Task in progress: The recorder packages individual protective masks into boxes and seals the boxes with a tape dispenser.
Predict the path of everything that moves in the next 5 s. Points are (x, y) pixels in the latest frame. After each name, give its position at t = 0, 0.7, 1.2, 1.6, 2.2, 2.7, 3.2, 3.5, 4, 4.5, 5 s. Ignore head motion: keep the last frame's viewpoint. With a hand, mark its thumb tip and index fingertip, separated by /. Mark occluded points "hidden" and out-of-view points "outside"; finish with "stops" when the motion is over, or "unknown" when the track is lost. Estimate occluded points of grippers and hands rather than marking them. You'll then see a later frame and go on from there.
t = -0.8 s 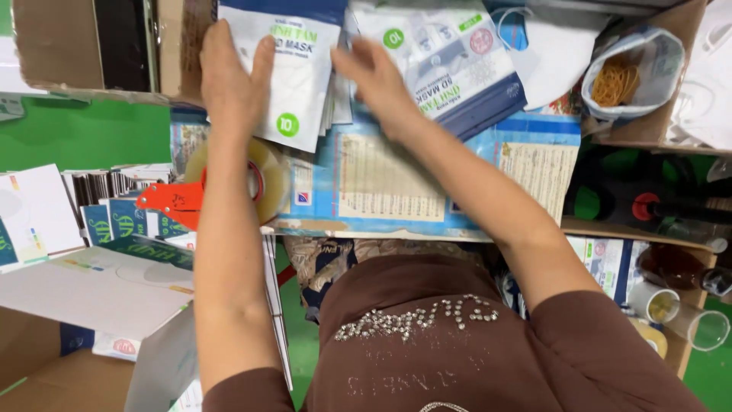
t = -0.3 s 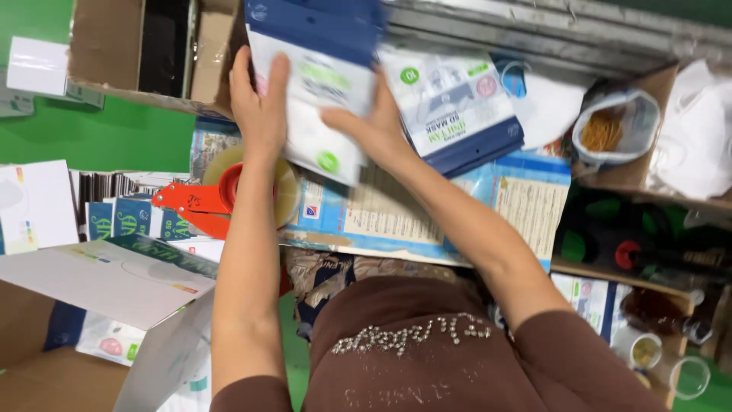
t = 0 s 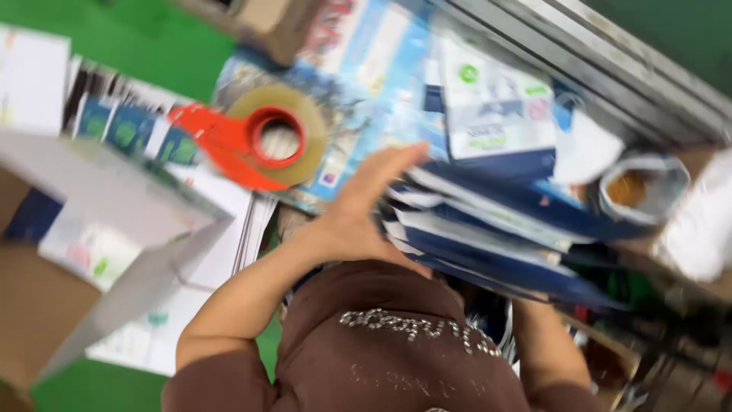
stack of white and blue mask packets: (492, 229) outside (31, 237) (118, 226) (171, 258) hidden hidden hidden hidden hidden hidden
white cardboard mask box: (80, 252) (80, 252) (80, 252) (80, 252) (155, 268) (160, 271) (36, 379) (39, 375) (55, 359) outside outside
orange tape dispenser with tape roll: (257, 137) (257, 137) (257, 137) (257, 137) (257, 137) (257, 137) (257, 137) (257, 137) (302, 128) (153, 261) (155, 264)
left hand: (421, 271)/(416, 142) outside outside/(21, 242) (134, 239)/(12, 230) (80, 241)/(75, 240) (206, 285)/(180, 257) (33, 292)/(6, 275) (119, 229)/(109, 257) (122, 226)/(118, 267) (132, 244)/(130, 259) (16, 301)/(47, 290)
right hand: (463, 243)/(484, 205) (396, 227)/(381, 187) (405, 217)/(395, 200) (409, 218)/(399, 201) (287, 329)/(231, 316) (286, 196)/(288, 199) (210, 249)/(179, 220) (211, 258)/(175, 227) (315, 180)/(313, 134) (180, 252)/(183, 231) (208, 265)/(210, 237)

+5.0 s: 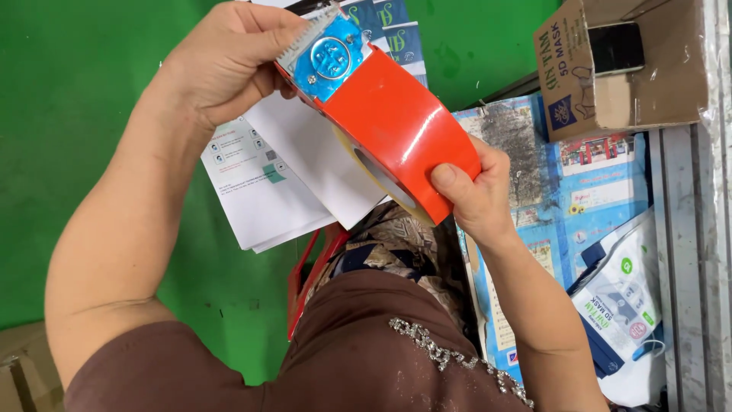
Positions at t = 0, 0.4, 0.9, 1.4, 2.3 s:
white cardboard mask box: (326, 137) (326, 137) (326, 93) (335, 95) outside
orange tape dispenser with tape roll: (383, 120) (387, 130) (390, 60) (479, 224) (579, 216)
left hand: (301, 28)/(317, 46) outside (262, 52)/(268, 28) (264, 83)/(263, 60) outside
right hand: (442, 172)/(428, 149) (427, 156)/(430, 97) (350, 37)/(353, 19) (497, 240)/(491, 203) (500, 239)/(551, 204)

